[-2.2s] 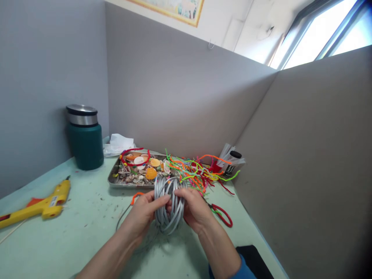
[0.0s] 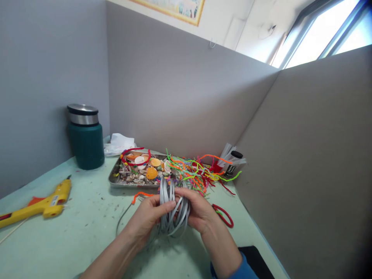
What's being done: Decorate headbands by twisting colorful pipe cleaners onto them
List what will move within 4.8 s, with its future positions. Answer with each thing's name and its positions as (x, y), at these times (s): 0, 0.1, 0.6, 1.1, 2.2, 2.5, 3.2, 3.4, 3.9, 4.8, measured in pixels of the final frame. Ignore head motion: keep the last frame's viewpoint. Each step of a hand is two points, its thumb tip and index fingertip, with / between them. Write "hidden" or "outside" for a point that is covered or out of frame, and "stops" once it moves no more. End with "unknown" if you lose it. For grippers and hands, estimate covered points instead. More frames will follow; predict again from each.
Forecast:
left hand: (177, 202)/(179, 204) (177, 203)/(179, 204) (174, 197)/(178, 201) (171, 196)/(173, 193) (172, 199)/(174, 194) (176, 201)/(174, 201) (176, 201)/(174, 199) (177, 201)/(174, 202) (174, 199)/(173, 200) (175, 198)/(172, 200)
right hand: (175, 190)/(174, 194) (175, 190)/(171, 193) (180, 188)/(182, 191) (183, 184)/(182, 187) (175, 192)/(174, 193) stops

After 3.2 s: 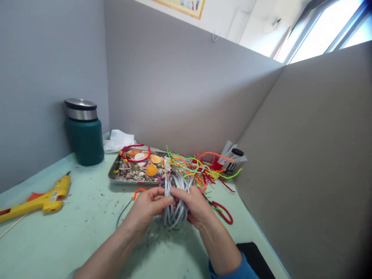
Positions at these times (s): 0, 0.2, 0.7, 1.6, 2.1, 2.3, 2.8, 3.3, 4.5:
bundle of gray headbands: (177, 202) (177, 202) (176, 202) (177, 202) (177, 201) (178, 201) (175, 201) (177, 201) (223, 199)
thin gray headband: hidden hidden hidden hidden (169, 190) (168, 189) (160, 201) (155, 210) (163, 213)
orange pipe cleaner: (139, 190) (139, 190) (139, 190) (139, 190) (139, 190) (139, 190) (139, 190) (145, 192) (186, 207)
left hand: (176, 197)/(174, 196) (177, 197)/(174, 199) (174, 196)/(173, 197) (174, 195)/(172, 197) (172, 192)/(174, 193) (171, 191)/(172, 191) (174, 201)/(175, 206) (153, 216)/(157, 220) (145, 235)/(147, 241)
right hand: (172, 190)/(173, 193) (173, 189)/(175, 193) (172, 191)/(173, 192) (172, 190)/(173, 192) (172, 193)/(169, 189) (170, 200)/(167, 192) (169, 194)/(168, 192) (173, 190)/(170, 193) (222, 185)/(232, 195)

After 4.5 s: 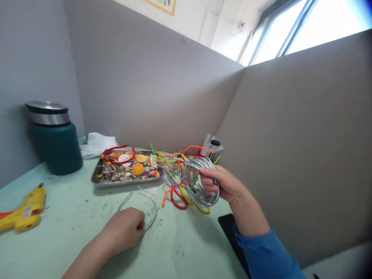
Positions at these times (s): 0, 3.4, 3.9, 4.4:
bundle of gray headbands: (201, 181) (246, 154) (214, 179) (210, 185)
thin gray headband: (137, 197) hidden hidden (146, 196)
left hand: (138, 228)/(141, 233) (189, 169)/(190, 168) unknown
right hand: (200, 171)/(208, 178) (244, 153)/(243, 165) (205, 193)/(205, 185) (201, 174)/(203, 175)

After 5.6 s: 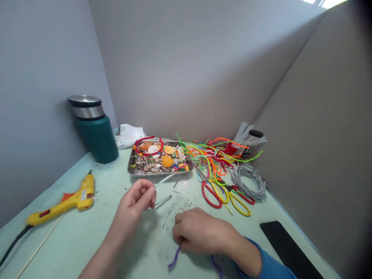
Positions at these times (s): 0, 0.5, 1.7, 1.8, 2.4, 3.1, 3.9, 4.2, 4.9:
bundle of gray headbands: (249, 183) (249, 183) (249, 183) (250, 176) (258, 169) (189, 187) (184, 198) stops
thin gray headband: (157, 194) (161, 201) (177, 194) (178, 193) (178, 193) (178, 193) (178, 193) hidden hidden
thin gray headband: (162, 181) (162, 177) (181, 197) (182, 199) (182, 199) (182, 199) (182, 199) hidden hidden
purple pipe cleaner: (185, 245) (203, 211) (222, 220) stops
right hand: (183, 247)/(181, 244) (186, 189)/(185, 189) (238, 171)/(245, 172) (235, 181)/(241, 180) (250, 159)/(252, 169) (190, 181)/(190, 184) (191, 179)/(197, 188) (196, 177)/(198, 183) (192, 184)/(198, 187)

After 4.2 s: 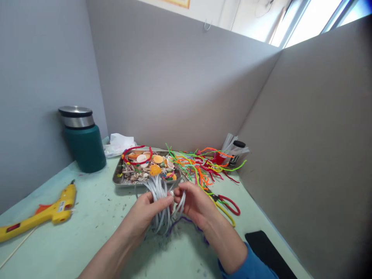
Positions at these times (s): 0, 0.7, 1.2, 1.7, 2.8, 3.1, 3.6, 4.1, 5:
left hand: (175, 198)/(177, 198) (168, 194)/(171, 186) (168, 190)/(171, 186) (166, 189)/(168, 185) (165, 187)/(166, 189) (158, 182)/(164, 187) (156, 189)/(165, 183) (162, 189)/(169, 184) (161, 189)/(161, 189)
right hand: (178, 185)/(181, 191) (174, 192)/(179, 194) (168, 198)/(170, 199) (168, 196)/(171, 202) (165, 201)/(165, 202) (169, 198)/(171, 201) (169, 195)/(169, 196) (169, 193)/(169, 196) (168, 194)/(162, 192)

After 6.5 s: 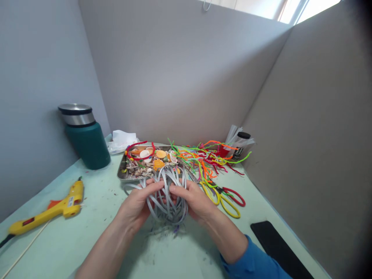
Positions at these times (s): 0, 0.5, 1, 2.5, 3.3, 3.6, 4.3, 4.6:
left hand: (167, 184)/(164, 183) (167, 184)/(162, 185) (168, 184)/(166, 186) (166, 179)/(163, 195) (162, 173)/(168, 187) (156, 171)/(169, 184) (163, 174)/(172, 186) (166, 176)/(174, 184)
right hand: (170, 189)/(168, 192) (169, 190)/(164, 187) (170, 187)/(165, 186) (168, 193)/(163, 194) (163, 206)/(159, 193) (166, 201)/(166, 198) (164, 202)/(161, 200) (164, 202)/(160, 197)

